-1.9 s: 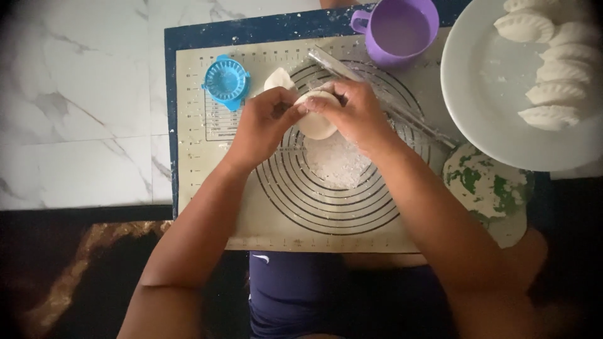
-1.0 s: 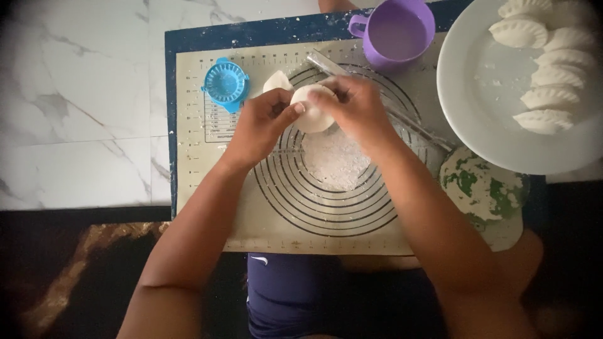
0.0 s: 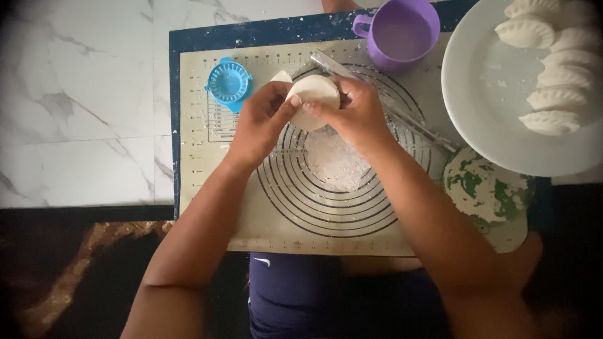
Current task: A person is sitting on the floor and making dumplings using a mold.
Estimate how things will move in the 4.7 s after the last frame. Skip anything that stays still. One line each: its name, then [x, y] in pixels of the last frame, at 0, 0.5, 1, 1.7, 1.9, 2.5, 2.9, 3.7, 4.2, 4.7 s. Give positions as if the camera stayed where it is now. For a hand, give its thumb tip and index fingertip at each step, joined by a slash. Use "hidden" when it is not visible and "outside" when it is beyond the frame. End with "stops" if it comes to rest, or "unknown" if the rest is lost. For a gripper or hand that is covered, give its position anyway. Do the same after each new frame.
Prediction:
round dough wrapper: [314, 102] [313, 102] [315, 101] [333, 87] [337, 80] [339, 76] [335, 77] [303, 99] [309, 99] [305, 103]
left hand: [297, 100]/[298, 97] [297, 101]/[300, 102] [299, 105]/[298, 104] [189, 54]/[193, 50] [198, 59]/[191, 54] [209, 77]/[202, 71] [240, 63]/[228, 48] [299, 101]/[296, 99] [304, 105]/[303, 101] [298, 97]/[301, 100]
right hand: [304, 105]/[314, 96] [310, 95]/[319, 91] [313, 95]/[320, 87] [328, 94]/[332, 60] [333, 86]/[336, 60] [336, 63]/[340, 54] [334, 57]/[335, 61] [300, 94]/[314, 99] [308, 87]/[316, 97] [307, 86]/[314, 96]

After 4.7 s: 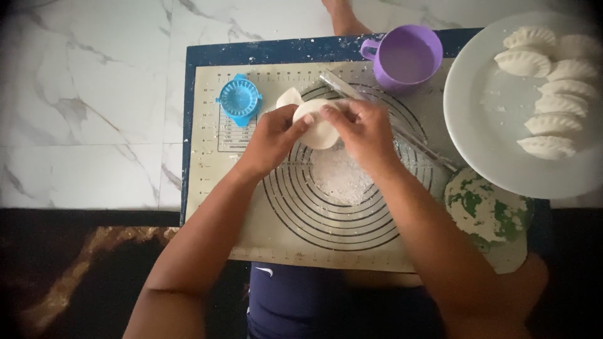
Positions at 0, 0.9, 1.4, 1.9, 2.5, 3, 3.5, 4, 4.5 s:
blue dumpling mold: [239, 99] [239, 99] [239, 99] [239, 99] [239, 99] [239, 99] [242, 98] [234, 83] [285, 90]
round dough wrapper: [318, 123] [320, 125] [319, 121] [320, 116] [320, 125] [317, 128] [335, 118] [342, 104] [357, 88]
left hand: [312, 118]/[314, 121] [312, 126]/[313, 129] [313, 129]/[312, 120] [312, 124]/[309, 122] [308, 126]/[306, 133] [302, 120]/[299, 129] [228, 94]/[216, 91] [222, 81]/[207, 71] [253, 84]/[269, 88]
right hand: [321, 109]/[327, 118] [320, 112]/[328, 115] [321, 111]/[328, 119] [317, 119]/[329, 112] [312, 130]/[326, 115] [313, 133]/[321, 113] [329, 107]/[336, 95] [355, 83]/[351, 80] [381, 74]/[372, 68]

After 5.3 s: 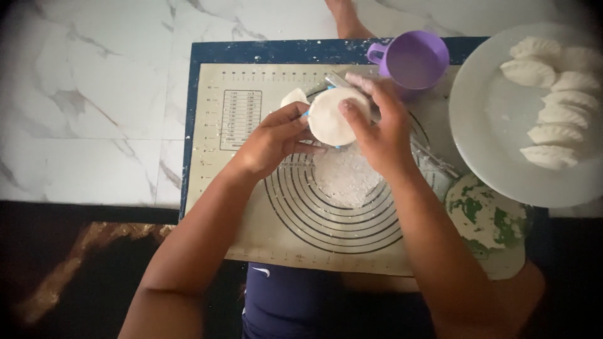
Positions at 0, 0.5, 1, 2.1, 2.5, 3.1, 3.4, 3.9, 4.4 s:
blue dumpling mold: [332, 117] [327, 122] [322, 102] [312, 114] [310, 113] [310, 120] [310, 126] [304, 112] [275, 93]
round dough wrapper: [337, 116] [324, 124] [336, 100] [328, 111] [323, 108] [325, 113] [322, 121] [313, 109] [285, 88]
lump of dough scraps: hidden hidden hidden hidden hidden hidden hidden [348, 104] [331, 113]
left hand: [305, 116]/[320, 115] [315, 126]/[317, 114] [292, 108]/[311, 105] [308, 131]/[319, 108] [309, 129]/[314, 107] [322, 135]/[315, 115] [322, 139]/[316, 115] [311, 126]/[314, 108] [272, 99]/[278, 84]
right hand: [338, 101]/[349, 75] [321, 121]/[328, 111] [350, 95]/[350, 89] [306, 148]/[326, 104] [313, 142]/[322, 114] [321, 137]/[326, 116] [327, 130]/[328, 106] [350, 106]/[352, 94] [334, 106]/[333, 94]

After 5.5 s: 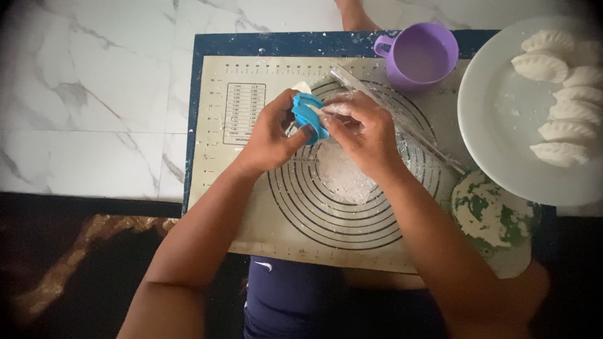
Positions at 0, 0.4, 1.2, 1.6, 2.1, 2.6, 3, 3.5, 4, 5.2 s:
blue dumpling mold: [309, 115] [285, 92] [305, 117] [305, 129] [308, 122] [290, 99] [279, 90] [274, 84] [269, 81] [145, 46]
round dough wrapper: [315, 110] [290, 87] [310, 116] [314, 129] [305, 112] [295, 95] [283, 86] [280, 79] [273, 75] [151, 42]
lump of dough scraps: [323, 120] [317, 126] hidden hidden hidden [333, 128] [321, 125] [313, 127] [305, 126] [231, 138]
left hand: [312, 130]/[314, 109] [285, 101]/[286, 87] [297, 125]/[310, 116] [302, 136]/[315, 126] [302, 130]/[313, 124] [276, 103]/[283, 100] [266, 95]/[273, 89] [261, 89]/[271, 85] [257, 86]/[264, 76] [125, 52]/[134, 53]
right hand: [323, 118]/[325, 107] [327, 111]/[328, 105] [331, 117]/[325, 88] [320, 131]/[313, 114] [321, 122]/[318, 119] [353, 90]/[350, 86] [339, 136]/[338, 126] [320, 141]/[319, 127] [308, 138]/[310, 115] [241, 140]/[236, 135]

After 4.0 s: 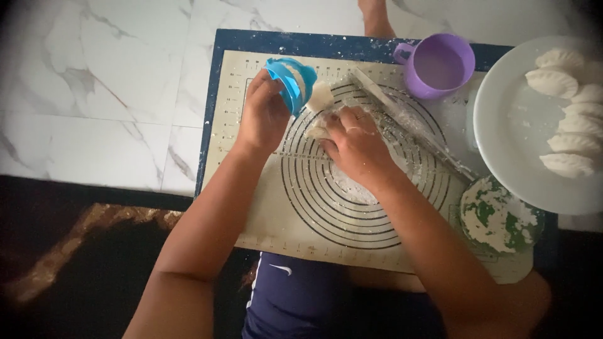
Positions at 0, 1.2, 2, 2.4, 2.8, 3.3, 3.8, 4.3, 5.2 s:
blue dumpling mold: [291, 83] [175, 40] [176, 50] [181, 47] [182, 50] [188, 49] [202, 54] [211, 57] [209, 63]
round dough wrapper: [296, 78] [182, 37] [182, 44] [187, 40] [188, 44] [195, 44] [208, 52] [214, 54] [213, 61]
lump of dough scraps: [319, 129] [248, 136] [264, 92] [267, 67] [250, 82] [272, 99] [337, 118] [343, 126] [328, 123]
left hand: [279, 87]/[286, 78] [155, 44]/[164, 46] [157, 51]/[167, 51] [163, 50]/[172, 50] [163, 52]/[174, 50] [170, 51]/[178, 49] [184, 54]/[191, 59] [191, 55]/[200, 60] [189, 61]/[199, 58]
right hand: [320, 141]/[324, 119] [257, 138]/[251, 133] [281, 99]/[271, 91] [278, 68]/[275, 60] [261, 81]/[256, 76] [279, 103]/[268, 91] [348, 92]/[324, 97] [337, 96]/[337, 117] [334, 103]/[328, 92]

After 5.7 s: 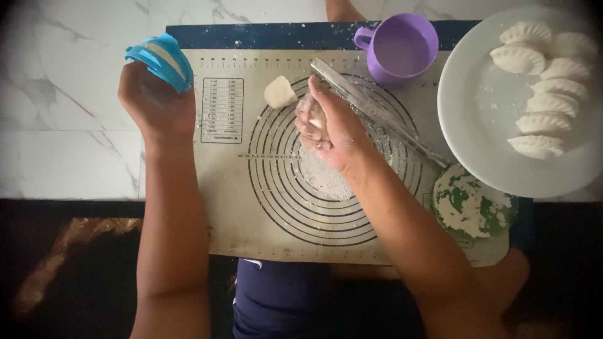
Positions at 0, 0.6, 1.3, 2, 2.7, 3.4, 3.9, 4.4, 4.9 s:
blue dumpling mold: [162, 61] [164, 63] [168, 61] [187, 63] [241, 90] [238, 87] [235, 86] stops
round dough wrapper: [166, 58] [169, 60] [172, 58] [192, 60] [245, 89] [242, 86] [240, 84] stops
lump of dough scraps: [317, 121] [312, 106] [322, 111] [326, 108] [321, 115] [316, 113] [333, 113] [329, 107] [325, 106]
left hand: [145, 63]/[153, 72] [145, 63]/[153, 66] [145, 61]/[155, 59] [171, 65]/[176, 69] [222, 99]/[226, 92] [220, 94]/[226, 87] [217, 92]/[222, 86] stops
right hand: [318, 80]/[314, 112] [321, 80]/[302, 74] [324, 77]/[332, 107] [331, 76]/[321, 95] [318, 87]/[319, 94] [313, 87]/[312, 83] [340, 70]/[337, 110] [339, 65]/[319, 91] [335, 73]/[316, 92]

